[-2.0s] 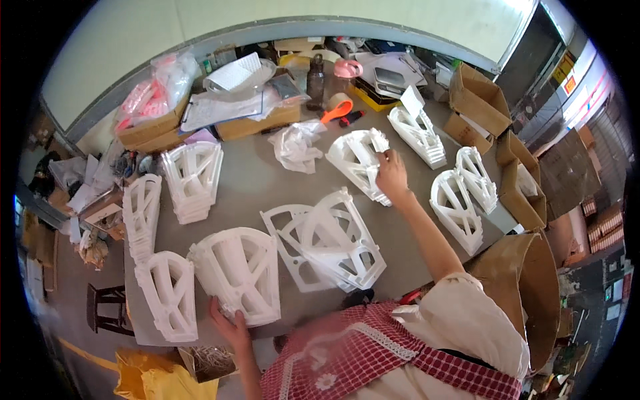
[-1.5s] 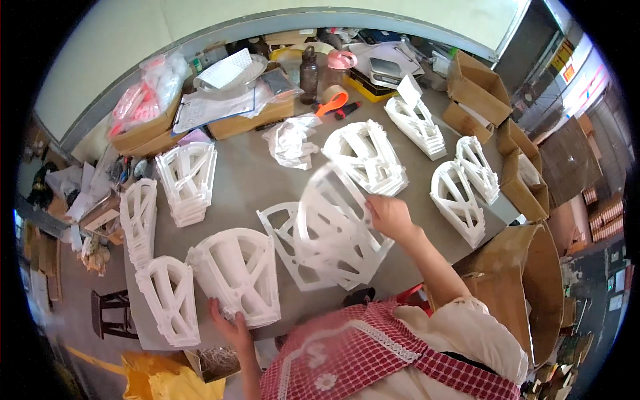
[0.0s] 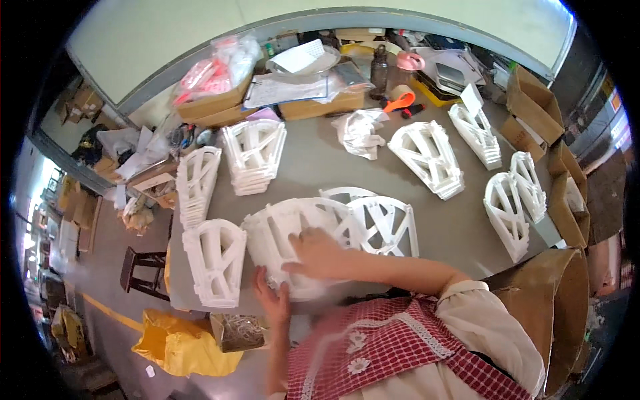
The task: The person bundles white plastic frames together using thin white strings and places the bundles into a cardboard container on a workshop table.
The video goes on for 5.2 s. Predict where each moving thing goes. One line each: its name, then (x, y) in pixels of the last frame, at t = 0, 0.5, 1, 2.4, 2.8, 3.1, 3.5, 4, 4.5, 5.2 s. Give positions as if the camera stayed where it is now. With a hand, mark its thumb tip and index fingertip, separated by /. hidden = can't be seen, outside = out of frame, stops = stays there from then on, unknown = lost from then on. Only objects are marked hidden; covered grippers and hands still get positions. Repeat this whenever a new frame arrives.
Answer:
white plastic frame: (318, 232) (297, 240) hidden hidden hidden hidden hidden hidden hidden hidden
white plastic frame: (383, 228) (383, 228) (392, 224) (291, 235) hidden hidden hidden hidden hidden hidden
white plastic frame: (355, 205) (355, 205) (355, 205) (355, 205) (374, 216) (406, 157) (422, 148) hidden hidden hidden
neat stack of wide white frames: (285, 250) (285, 250) (285, 250) (285, 250) (285, 250) (285, 250) (285, 250) (285, 250) (285, 250) (265, 245)
short stack of white frames: (428, 157) (428, 157) (428, 157) (428, 157) (428, 157) (428, 157) (428, 157) (435, 151) (445, 152) (445, 152)
left hand: (285, 283)/(264, 269) (285, 285)/(266, 267) (290, 287)/(271, 268) (287, 286)/(270, 267) (284, 286)/(269, 268) (284, 286)/(267, 268) (283, 285)/(269, 268) (285, 287)/(269, 269) (290, 283)/(273, 265) (257, 281)/(244, 271)
right hand: (292, 266)/(303, 244) (287, 272)/(285, 257) (342, 248)/(337, 237) (298, 236)/(296, 227) (360, 248)/(358, 233) (415, 153)/(412, 140) (438, 160)/(437, 154) (449, 163)/(449, 152) (356, 236)/(348, 235) (280, 250)/(276, 252)

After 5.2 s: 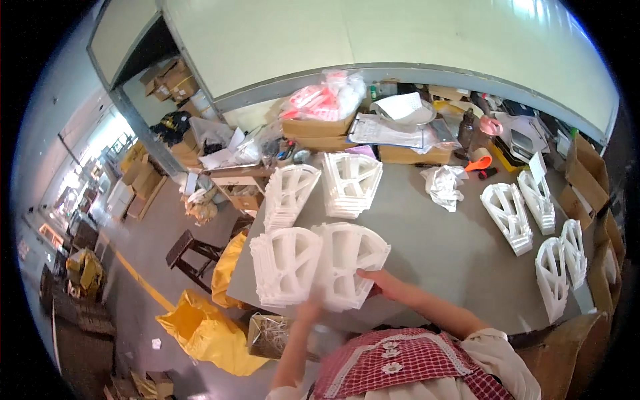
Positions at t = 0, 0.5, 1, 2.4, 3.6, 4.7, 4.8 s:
neat stack of wide white frames: (350, 262) (333, 258) (336, 262) stops
crumpled white cloth: (444, 186) (444, 186) (444, 186) (429, 187) (404, 185) stops
open yellow sack: (210, 335) (210, 335) (210, 335) (210, 335) (210, 335) (199, 327) (196, 327)
left hand: (325, 294)/(313, 282) (295, 286)/(293, 279) (306, 298)/(293, 285) (303, 317)/(282, 315) (335, 325)/(318, 313) (208, 343)/(201, 337) (199, 336)/(193, 329)
right hand: (361, 270)/(354, 272) (342, 271)/(332, 279) (459, 215)/(461, 199) (413, 198)/(421, 183) outside (193, 395)/(188, 394) (184, 337)/(184, 335)

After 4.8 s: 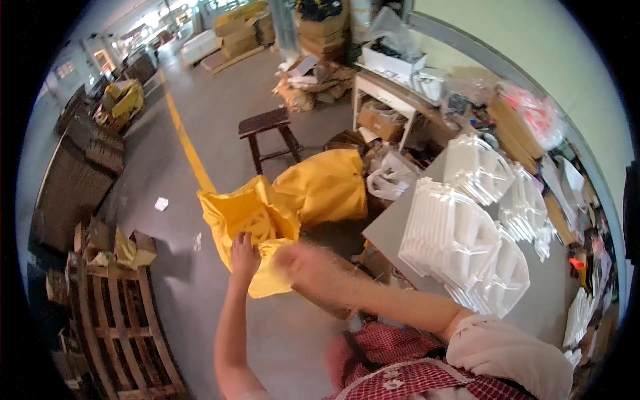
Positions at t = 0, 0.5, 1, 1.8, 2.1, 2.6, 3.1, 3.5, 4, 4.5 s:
open yellow sack: (252, 232) (263, 245) (272, 260) (258, 232) (258, 232) (258, 232) (261, 236) (255, 242) (266, 270) (252, 255)
bundle of white plastic frames: hidden hidden hidden (251, 221) (260, 220) (487, 323) (517, 330) (524, 331) stops
bundle of white plastic frames: hidden hidden hidden hidden hidden hidden hidden hidden (276, 262) (260, 269)
left hand: (256, 249)/(250, 236) (252, 246)/(249, 243) (250, 235)/(248, 230) (231, 226)/(227, 209) (232, 229)/(235, 208) (399, 309)/(407, 282) (269, 223)/(271, 218) (263, 241)/(258, 236) (272, 273)/(274, 258) (258, 282)/(256, 264)
right hand: (287, 279)/(283, 272) (365, 231)/(367, 230) (376, 234)/(376, 230) (362, 224)/(366, 217) (307, 243)/(315, 213) (505, 352)/(509, 335) (531, 346)/(537, 345) (413, 327)/(412, 312) (356, 370)/(364, 360) (359, 351)/(372, 338)

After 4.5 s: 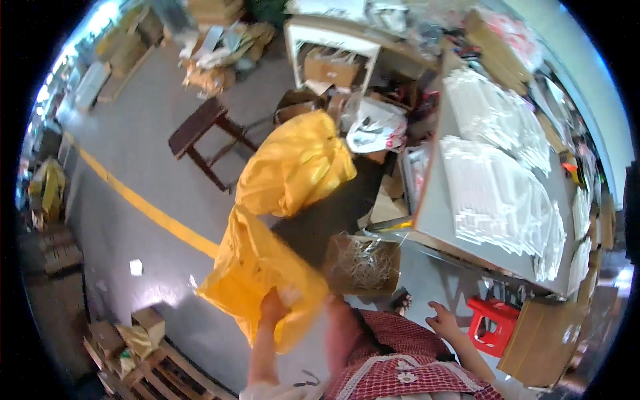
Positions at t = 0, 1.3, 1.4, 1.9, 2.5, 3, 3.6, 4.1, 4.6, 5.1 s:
open yellow sack: (262, 280) hidden hidden (448, 298) stops
bundle of white plastic frames: (551, 245) (551, 245) (551, 245) (539, 234) (558, 235) stops
bundle of white plastic frames: (283, 293) (583, 265) (564, 265) (549, 239) (562, 231) stops
thin white string: hidden hidden hidden hidden (541, 230) hidden hidden (553, 223) (561, 219) (550, 197)
left hand: (292, 309)/(277, 292) (596, 253)/(609, 244) (573, 238)/(582, 220) (535, 242)/(529, 225) (542, 233)/(538, 233) (533, 234)/(532, 228) (540, 234)/(540, 231) (552, 219)/(553, 219) (563, 224)/(562, 223) (558, 223)/(555, 219)
right hand: (428, 321)/(431, 303) (584, 297)/(587, 296) (569, 289)/(568, 291) (562, 266)/(555, 264) (564, 244)/(561, 239) (556, 238)/(553, 234) (545, 241)/(550, 220) (535, 240)/(542, 216) (559, 225)/(560, 225) (580, 227)/(577, 228)

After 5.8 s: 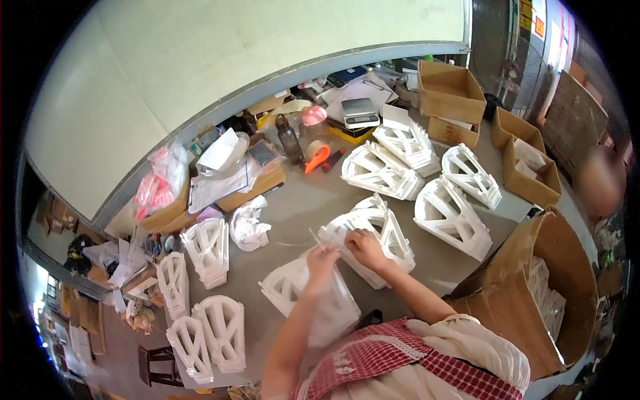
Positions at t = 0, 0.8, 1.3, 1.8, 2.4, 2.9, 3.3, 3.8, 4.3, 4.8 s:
bundle of white plastic frames: (312, 297) (312, 297) (312, 297) (312, 297) (312, 297) (312, 297) (312, 297) (323, 279) (314, 274) (314, 274)
bundle of white plastic frames: (372, 240) (372, 240) (367, 241) (369, 238) (365, 237) (308, 292) (311, 293) (314, 256) stops
thin white string: (292, 245) (221, 285) (297, 274) (338, 266) (320, 283) (255, 344) (275, 353) (290, 306) (276, 351) outside
thin white string: (318, 238) (278, 256) (369, 299) (382, 295) (368, 307) (355, 309) (347, 309) (340, 310) (297, 318) (274, 397)
left hand: (335, 251)/(336, 253) (260, 246)/(261, 234) (361, 270)/(363, 271) (366, 262)/(369, 263) (353, 276)/(355, 272) (287, 329)/(289, 330) (298, 341)/(300, 338) (315, 300)/(314, 297) (299, 349)/(300, 352) outside
right hand: (350, 244)/(349, 241) (394, 226)/(396, 212) (393, 233)/(399, 226) (391, 231)/(387, 237) (402, 252)/(385, 251) (330, 297)/(329, 281) (360, 293)/(355, 289) (363, 252)/(357, 255) (375, 303)/(376, 305) (318, 353)/(325, 356)

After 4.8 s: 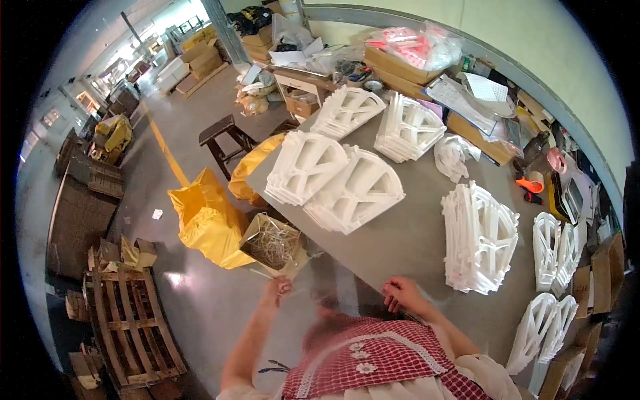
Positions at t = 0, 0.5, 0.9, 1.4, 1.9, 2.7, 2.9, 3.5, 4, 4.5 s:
bundle of white plastic frames: (468, 245) (468, 245) (468, 245) (468, 245) (475, 220) stops
bundle of white plastic frames: (485, 236) (485, 236) (485, 236) (485, 236) (491, 210) stops
white plastic frame: hidden hidden hidden hidden (499, 208) (484, 214) (434, 233) (410, 242) stops
white plastic frame: hidden hidden hidden hidden hidden hidden (503, 208) (497, 216) (516, 283) (495, 291)
left hand: (284, 279)/(285, 276) (255, 232)/(258, 229) (278, 263)/(283, 263) (398, 258)/(399, 249) (468, 213)/(465, 221) (439, 215)/(443, 201) (402, 232)/(409, 223) (386, 248)/(386, 239) (381, 250)/(380, 234) (381, 247)/(383, 232)
right hand: (388, 287)/(387, 294) (397, 281)/(398, 287) (390, 280)/(391, 278) (495, 262)/(503, 259) (484, 232)/(486, 235) (477, 249)/(487, 234) (484, 235)/(493, 228) (485, 229)/(488, 229) (514, 320)/(513, 321) (504, 249)/(506, 257)

